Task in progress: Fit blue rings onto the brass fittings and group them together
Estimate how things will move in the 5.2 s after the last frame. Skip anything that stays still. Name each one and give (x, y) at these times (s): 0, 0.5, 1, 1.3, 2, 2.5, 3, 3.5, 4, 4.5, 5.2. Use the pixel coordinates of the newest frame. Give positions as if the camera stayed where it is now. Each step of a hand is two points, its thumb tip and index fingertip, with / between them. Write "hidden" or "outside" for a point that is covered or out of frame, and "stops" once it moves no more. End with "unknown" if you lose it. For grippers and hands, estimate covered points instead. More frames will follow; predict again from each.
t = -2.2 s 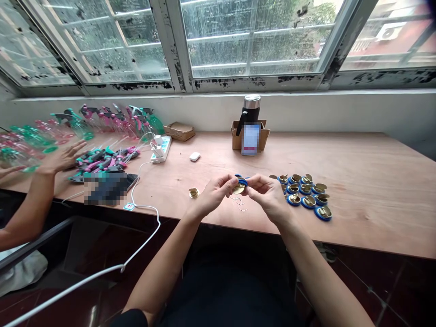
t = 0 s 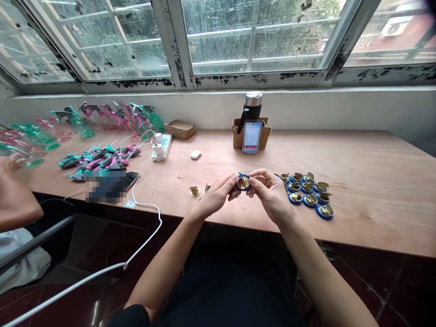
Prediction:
brass fitting with flap: (243, 183) (240, 180) (229, 186) (226, 185) (222, 180) (229, 188) (231, 188) (237, 182) (243, 183) (244, 185) (242, 190)
blue ring: (243, 182) (241, 178) (226, 184) (223, 185) (224, 176) (228, 192) (231, 187) (234, 182) (240, 183) (242, 186) (239, 189)
thin wire retaining ring: hidden hidden hidden hidden (239, 194) (244, 182) (240, 184) (248, 179) (247, 185) (246, 187) hidden
left hand: (240, 174)/(238, 190) (237, 170)/(240, 186) (232, 169)/(229, 179) (228, 171)/(230, 175) (225, 166)/(231, 171) (237, 180)/(234, 181) (248, 186)/(241, 193) (246, 191)/(245, 175) (242, 174)/(243, 184) (245, 178)/(245, 182) (244, 193)/(245, 186)
right hand: (248, 180)/(250, 178) (242, 184)/(243, 174) (240, 199)/(240, 198) (242, 196)/(243, 196) (242, 193)/(244, 197) (244, 177)/(246, 185) (241, 179)/(243, 186) (251, 176)/(252, 182) (250, 187)/(251, 190) (247, 189)/(249, 191) (245, 197)/(243, 201)

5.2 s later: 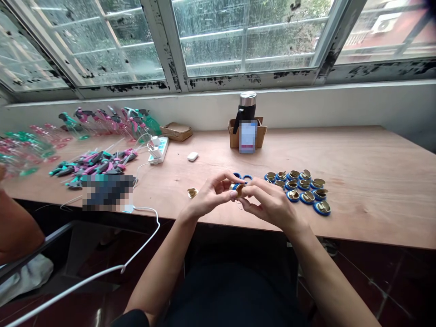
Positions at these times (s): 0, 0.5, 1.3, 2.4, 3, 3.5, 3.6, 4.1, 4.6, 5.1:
brass fitting with flap: (239, 190) (238, 191) (239, 195) (238, 187) (240, 193) (281, 188) (298, 190) (305, 207) stops
blue ring: (236, 189) (235, 190) (237, 196) hidden (240, 196) (280, 190) (296, 193) (304, 210) stops
left hand: (241, 193)/(242, 186) (238, 195)/(239, 186) (238, 186)/(243, 190) (244, 183)/(241, 189) (252, 211)/(248, 202) (237, 198)/(238, 184) (229, 191)/(228, 180) (211, 188)/(210, 184) (205, 192)/(213, 189) (208, 189)/(209, 186)
right hand: (242, 197)/(240, 201) (243, 198)/(237, 201) (243, 190)/(244, 192) (241, 192)/(243, 187) (243, 197)/(238, 194) (284, 186)/(284, 188) (303, 187)/(302, 190) (297, 191)/(312, 197) (299, 195)/(305, 202) (246, 187)/(243, 184)

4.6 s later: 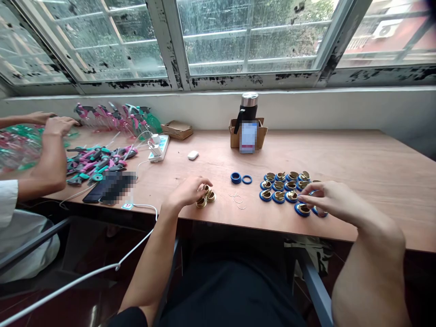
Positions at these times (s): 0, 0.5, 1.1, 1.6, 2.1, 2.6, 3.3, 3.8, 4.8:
brass fitting with flap: (204, 189) (205, 185) (215, 170) (225, 170) (231, 182) (232, 182) (240, 176) (238, 184) (238, 185)
blue ring: (247, 180) (246, 179) (246, 179) (249, 177) (237, 177) (231, 181) (239, 174) (239, 181) (239, 180)
left hand: (205, 190)/(212, 188) (208, 188)/(209, 184) (222, 175)/(216, 163) (222, 170)/(226, 170) (233, 180)/(231, 169) (234, 181)/(233, 168) (238, 176)/(240, 185) (237, 176)/(236, 191) (237, 175)/(233, 191)
right hand: (298, 196)/(303, 203) (246, 187)/(243, 183) (244, 190)/(242, 189) (250, 182)/(246, 180) (236, 184)/(239, 170) (232, 188)/(230, 177) (238, 183)/(239, 170) (243, 181)/(239, 177) (244, 182)/(241, 182)

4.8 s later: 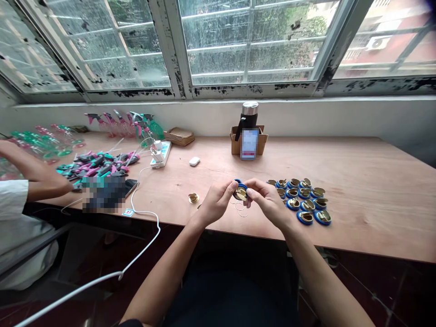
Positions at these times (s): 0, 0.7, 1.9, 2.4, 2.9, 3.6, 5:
brass fitting with flap: (240, 193) (245, 192) (243, 188) (244, 189) (242, 188) (222, 178) (229, 194)
blue ring: (242, 188) (245, 190) (243, 186) (244, 187) (242, 183) (220, 182) hidden
thin wire retaining ring: hidden hidden (243, 215) (243, 215) (243, 215) (242, 216) (242, 192)
left hand: (239, 183)/(235, 198) (243, 190)/(245, 198) (240, 188)/(242, 194) (244, 191)/(244, 195) (238, 181)/(242, 191) (221, 169)/(228, 176) (244, 189)/(238, 198)
right hand: (246, 190)/(243, 189) (249, 188)/(250, 181) (249, 190)/(243, 183) (247, 191)/(243, 183) (248, 185)/(246, 188) (244, 215)/(245, 218) (243, 191)/(245, 194)

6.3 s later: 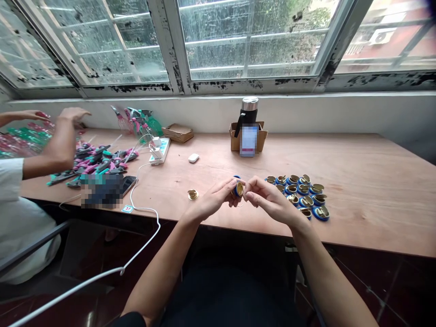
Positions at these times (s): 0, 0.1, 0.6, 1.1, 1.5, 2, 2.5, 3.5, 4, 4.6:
brass fitting with flap: (240, 189) (240, 191) (241, 191) (236, 192) (235, 196) (234, 196) (234, 194) (239, 187) (233, 184) (241, 191)
left hand: (239, 179)/(242, 194) (239, 181)/(242, 194) (242, 184)/(244, 190) (243, 197)/(243, 192) (239, 205)/(242, 194) (238, 207)/(241, 195) (236, 204)/(239, 192) (242, 199)/(241, 180) (244, 195)/(240, 181) (247, 204)/(251, 190)
right hand: (247, 194)/(247, 196) (247, 195)/(246, 198) (246, 194)/(248, 198) (243, 204)/(248, 206) (244, 206)/(247, 213) (242, 207)/(246, 213) (242, 206)/(244, 207) (246, 189)/(249, 194) (241, 198)/(239, 197) (242, 195)/(241, 193)

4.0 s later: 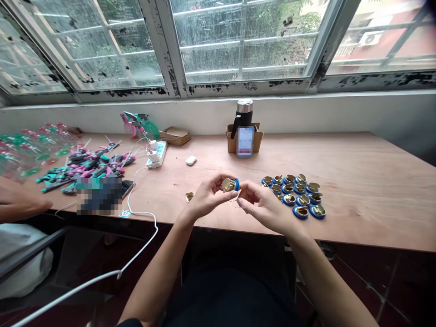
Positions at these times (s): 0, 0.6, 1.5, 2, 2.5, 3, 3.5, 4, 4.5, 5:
brass fitting with flap: (229, 185) (238, 192) (287, 210) stops
blue ring: (236, 185) (232, 193) (286, 214) stops
brass fitting with flap: hidden hidden (212, 200) (212, 200) (212, 200) (217, 201) (220, 181) (222, 185) (229, 186) (232, 186)
brass fitting with flap: hidden hidden (199, 208) (200, 208) (205, 209) (210, 211) stops
left hand: (241, 196)/(237, 182) (244, 205)/(248, 191) (204, 190)/(201, 178) (199, 211)/(198, 199) (217, 208)/(218, 190) (219, 205)/(224, 199) (225, 185)/(223, 181) (230, 189)/(232, 182) (231, 188)/(238, 185) (230, 186)/(233, 177)
right hand: (238, 199)/(236, 198) (239, 196)/(237, 194) (291, 210)/(291, 214) (291, 208)/(292, 209) (239, 194)/(237, 184) (233, 194)/(227, 187) (236, 188)/(230, 178) (235, 189)/(236, 185) (231, 193)/(231, 181) (229, 194)/(231, 183)

